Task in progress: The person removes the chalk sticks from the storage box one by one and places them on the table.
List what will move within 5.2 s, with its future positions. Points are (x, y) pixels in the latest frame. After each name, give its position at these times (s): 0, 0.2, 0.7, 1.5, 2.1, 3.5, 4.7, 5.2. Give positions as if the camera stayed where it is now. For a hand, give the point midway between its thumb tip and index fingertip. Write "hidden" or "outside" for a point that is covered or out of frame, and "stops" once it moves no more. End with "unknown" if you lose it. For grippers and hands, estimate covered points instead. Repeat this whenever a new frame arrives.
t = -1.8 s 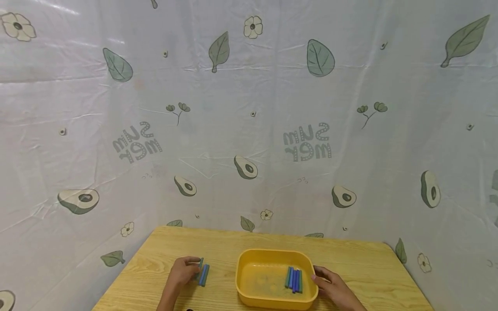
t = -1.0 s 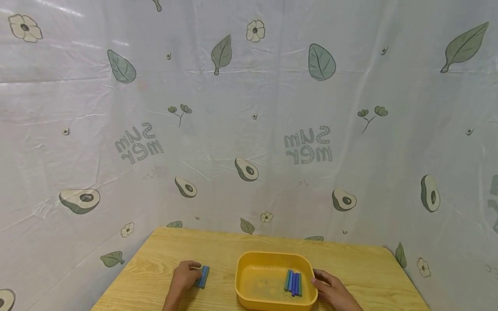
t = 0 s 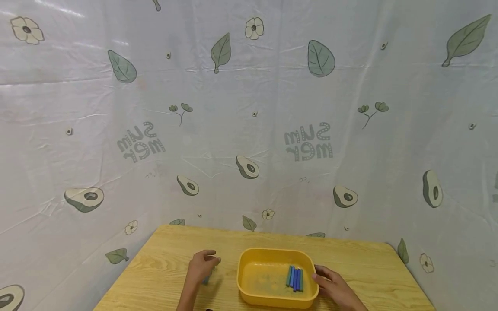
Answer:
green chalk stick: (289, 276) (289, 276) (289, 276) (289, 276) (289, 276) (288, 277) (281, 272) (272, 265)
left hand: (223, 255) (231, 252) (253, 252) (285, 256) (295, 265) (295, 274) (289, 267) (279, 260)

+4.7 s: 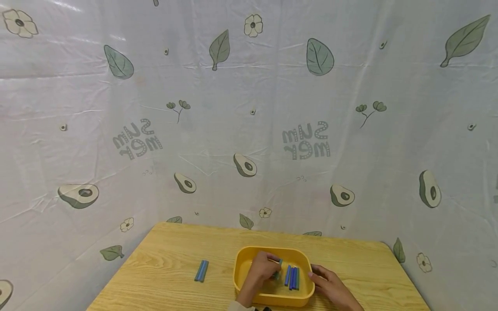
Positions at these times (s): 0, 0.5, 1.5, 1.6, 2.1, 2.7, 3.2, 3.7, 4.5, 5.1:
green chalk stick: (279, 270) (270, 263) (238, 255) (235, 255) (219, 255) (206, 258) (200, 261) (198, 265) (198, 274) (198, 275)
left hand: (286, 265) (276, 258) (243, 251) (240, 251) (224, 250) (210, 254) (205, 258) (202, 261) (203, 267) (206, 263)

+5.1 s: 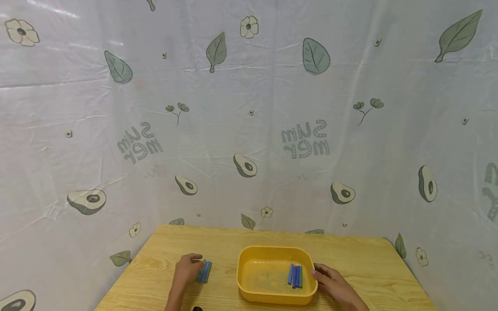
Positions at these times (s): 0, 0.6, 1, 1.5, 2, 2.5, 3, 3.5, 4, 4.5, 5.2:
left hand: (208, 260) (219, 256) (231, 254) (245, 254) (260, 253) (279, 255) (294, 261) (297, 268) stops

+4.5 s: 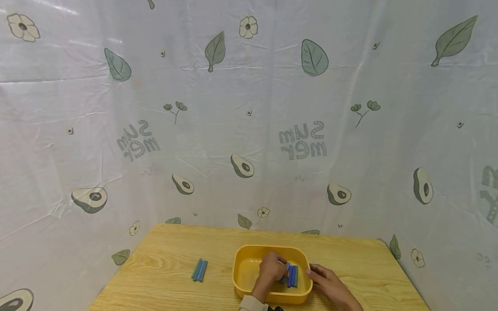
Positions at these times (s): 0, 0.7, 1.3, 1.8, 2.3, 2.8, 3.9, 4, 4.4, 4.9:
light blue chalk stick: (286, 272) (286, 273) (280, 267) (269, 261) (258, 259) (246, 255) (209, 259) (206, 259) (199, 261) (194, 264)
left hand: (293, 269) (293, 269) (286, 263) (275, 257) (264, 254) (251, 251) (214, 255) (210, 255) (204, 257) (199, 259)

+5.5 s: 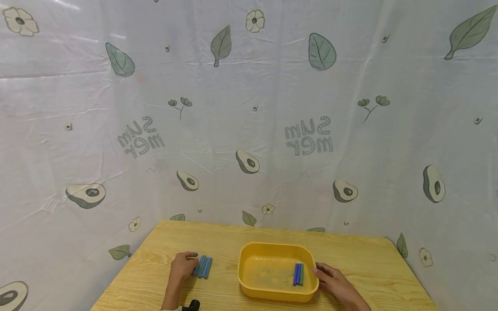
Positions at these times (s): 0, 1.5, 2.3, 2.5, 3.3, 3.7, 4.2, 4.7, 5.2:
left hand: (203, 259) (215, 251) (239, 246) (245, 246) (271, 251) (285, 256) (297, 263) (302, 269) (300, 272)

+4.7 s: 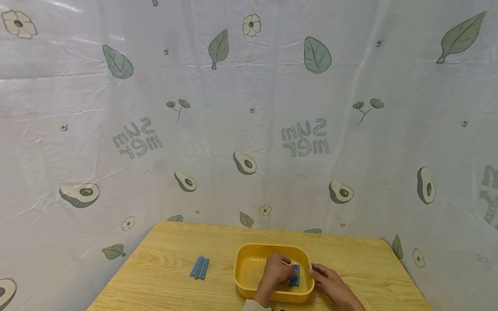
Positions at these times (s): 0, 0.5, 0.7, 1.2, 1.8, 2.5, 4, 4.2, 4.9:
dark blue chalk stick: (292, 276) (292, 275) (292, 274) (292, 274) (292, 274) (292, 274) (261, 256) (257, 256) (241, 254)
left hand: (299, 269) (297, 272) (297, 272) (297, 272) (297, 272) (297, 274) (267, 252) (263, 252) (247, 251)

